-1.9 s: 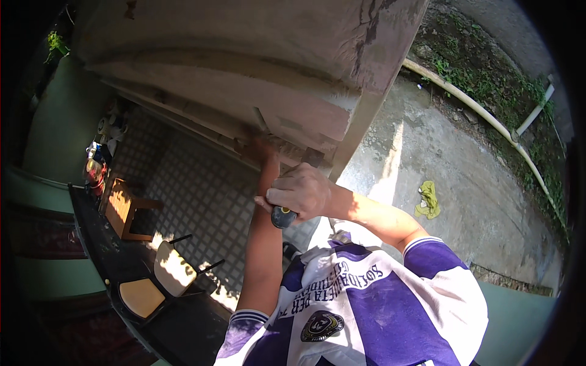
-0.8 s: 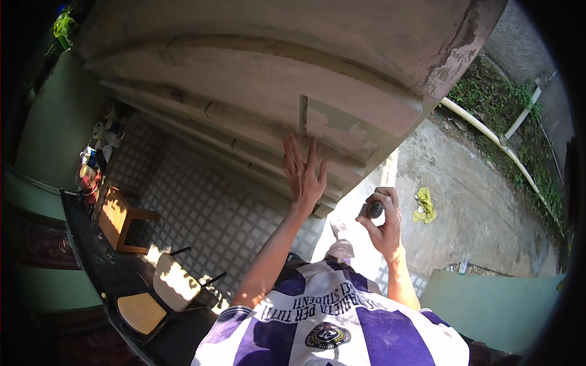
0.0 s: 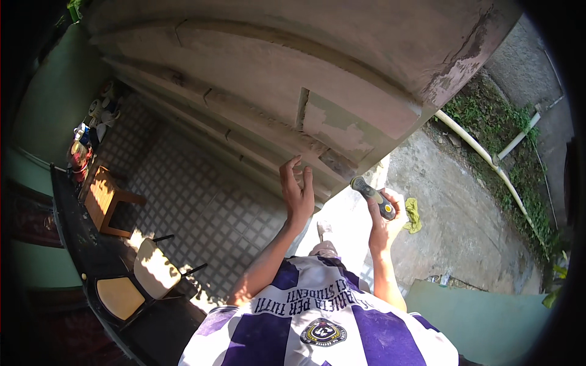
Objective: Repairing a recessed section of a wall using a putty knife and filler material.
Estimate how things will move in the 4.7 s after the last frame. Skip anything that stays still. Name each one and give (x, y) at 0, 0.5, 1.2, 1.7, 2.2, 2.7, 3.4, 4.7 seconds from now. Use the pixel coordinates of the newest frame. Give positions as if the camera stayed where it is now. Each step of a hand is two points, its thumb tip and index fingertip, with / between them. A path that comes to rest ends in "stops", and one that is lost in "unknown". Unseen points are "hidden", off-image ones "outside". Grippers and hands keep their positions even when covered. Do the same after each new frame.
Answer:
putty knife with black and yellow handle: (359, 184) (365, 170) (369, 170) (363, 165) (366, 169) (368, 166) (369, 167) (358, 164)
left hand: (310, 169)/(302, 157) (266, 120)/(242, 129) (246, 104)/(225, 107) stops
right hand: (367, 202)/(379, 195) (368, 189)/(377, 183) (379, 188)/(363, 150) (376, 185)/(360, 145) (378, 187)/(361, 149) (379, 185)/(363, 146) (378, 186)/(362, 147) (370, 184)/(355, 148)

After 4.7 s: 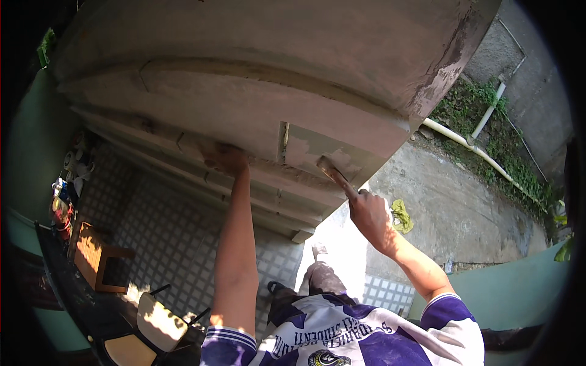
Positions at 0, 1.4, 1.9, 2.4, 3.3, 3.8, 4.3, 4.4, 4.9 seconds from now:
putty knife with black and yellow handle: (346, 186) (347, 186) (343, 183) (330, 179) (345, 186) (329, 180) (343, 190) (339, 186) (335, 184)
right hand: (361, 203)/(341, 171) (358, 203)/(338, 171) (353, 197)/(332, 164) (345, 196)/(323, 165) (355, 201)/(333, 167) (343, 197)/(323, 162) (352, 202)/(330, 170) (348, 198)/(329, 169) (346, 198)/(328, 166)

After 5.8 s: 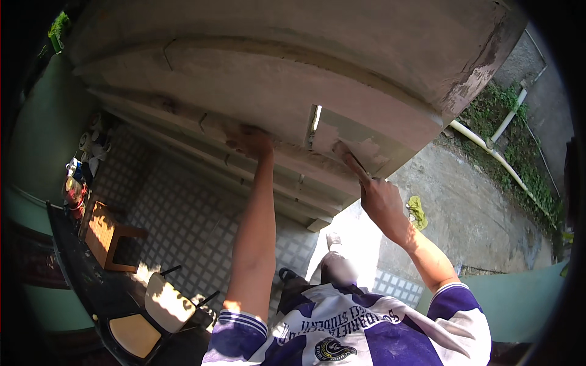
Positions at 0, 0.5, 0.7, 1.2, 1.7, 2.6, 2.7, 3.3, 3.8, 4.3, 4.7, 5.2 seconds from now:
putty knife with black and yellow handle: (360, 171) (352, 170) (355, 171) (358, 174) (345, 165) (359, 175) (354, 172) (353, 170) (357, 175) (354, 178) (350, 172) (356, 178)
right hand: (369, 189)/(352, 155) (367, 188)/(345, 152) (370, 190)/(349, 155) (367, 189)/(348, 153) (360, 183)/(339, 148) (364, 188)/(347, 155) (361, 187)/(347, 155) (357, 184)/(342, 153) (360, 189)/(351, 160) (354, 192)/(344, 163) stops

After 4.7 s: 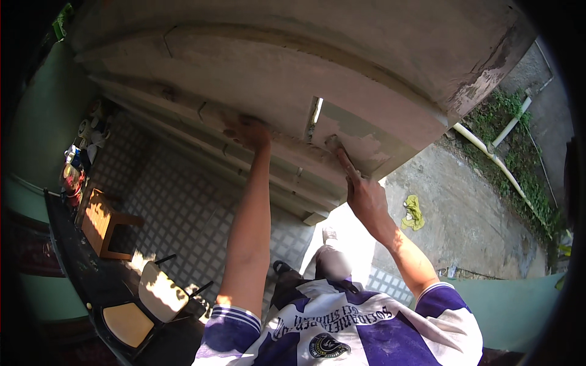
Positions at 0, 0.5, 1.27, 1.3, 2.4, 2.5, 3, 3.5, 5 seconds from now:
putty knife with black and yellow handle: (351, 168) (356, 175) (374, 180) (372, 177) (378, 176) (366, 168) (371, 181) stops
right hand: (351, 182)/(344, 153) (354, 185)/(348, 156) (369, 190)/(365, 161) (369, 188)/(365, 159) (378, 188)/(371, 159) (371, 185)/(363, 155) (371, 191)/(365, 161) (371, 193)/(369, 164) (370, 192)/(373, 163)

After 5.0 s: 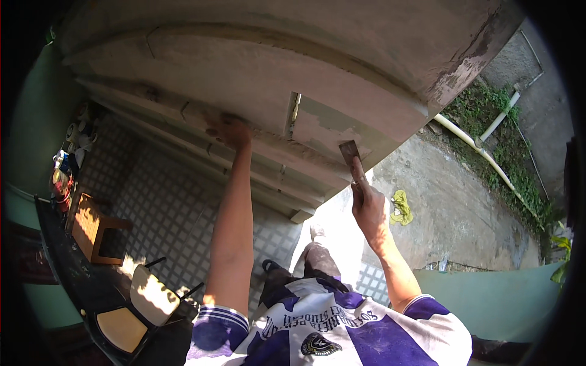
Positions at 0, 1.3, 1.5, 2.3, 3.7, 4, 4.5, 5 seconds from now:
putty knife with black and yellow handle: (358, 175) (353, 172) (363, 171) (356, 170) (352, 169) (346, 165) (340, 164) (337, 163)
right hand: (356, 187)/(357, 157) (353, 187)/(350, 158) (360, 184)/(358, 154) (355, 184)/(350, 154) (351, 181)/(344, 151) (348, 178)/(343, 146) (340, 178)/(335, 149) (339, 177)/(332, 146)

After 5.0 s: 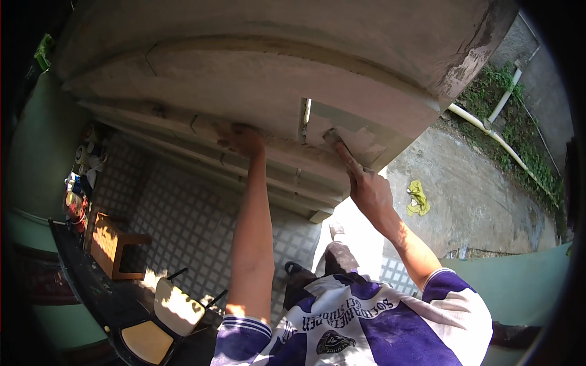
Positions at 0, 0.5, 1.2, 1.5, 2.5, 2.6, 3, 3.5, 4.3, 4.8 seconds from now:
putty knife with black and yellow handle: (351, 162) (356, 161) (355, 163) (356, 165) (352, 165) (352, 161) (349, 162) (343, 162) (368, 170) (366, 166)
right hand: (354, 176)/(345, 145) (356, 173)/(347, 144) (357, 177)/(349, 148) (356, 177)/(349, 149) (351, 177)/(345, 146) (350, 173)/(343, 142) (349, 177)/(341, 147) (344, 176)/(337, 145) (362, 181)/(358, 151) (364, 176)/(357, 145)

